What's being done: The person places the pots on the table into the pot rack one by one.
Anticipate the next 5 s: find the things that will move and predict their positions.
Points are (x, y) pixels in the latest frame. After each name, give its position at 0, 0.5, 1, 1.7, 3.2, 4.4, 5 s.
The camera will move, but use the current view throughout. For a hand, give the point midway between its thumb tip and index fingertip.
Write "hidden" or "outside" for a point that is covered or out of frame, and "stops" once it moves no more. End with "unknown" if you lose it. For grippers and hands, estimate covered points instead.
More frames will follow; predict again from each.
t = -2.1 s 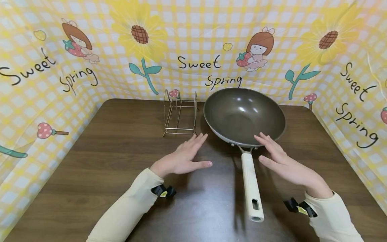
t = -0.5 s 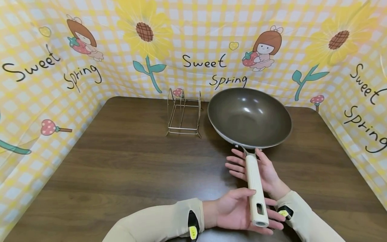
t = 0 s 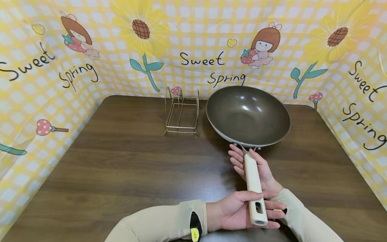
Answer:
white wok with cream handle: (249, 120) (249, 120) (248, 120) (257, 109) (264, 93) (246, 76) (229, 67)
left hand: (263, 193) (256, 196) (255, 200) (247, 206) (209, 200) (197, 195) (193, 194)
right hand: (233, 146) (240, 150) (240, 152) (240, 150) (231, 147) (209, 141) (199, 140)

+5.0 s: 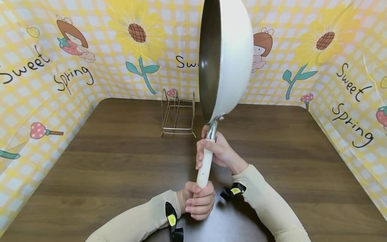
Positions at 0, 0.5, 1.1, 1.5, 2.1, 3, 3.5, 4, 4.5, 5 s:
white wok with cream handle: (224, 69) (208, 67) (196, 67) (186, 68) (188, 70) (174, 78) (172, 80) (173, 85) (169, 87) (170, 87)
left hand: (190, 193) (181, 192) (173, 192) (171, 194) (168, 195) (167, 196) (168, 197) (167, 196) (168, 193) (171, 194)
right hand: (196, 140) (185, 138) (176, 138) (172, 140) (171, 141) (167, 144) stops

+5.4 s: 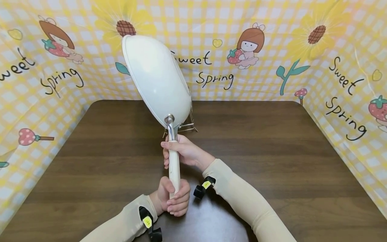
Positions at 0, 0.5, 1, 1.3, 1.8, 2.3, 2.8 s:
left hand: (167, 193) (169, 189) (170, 185) (174, 185) (178, 184) (181, 182) (183, 177)

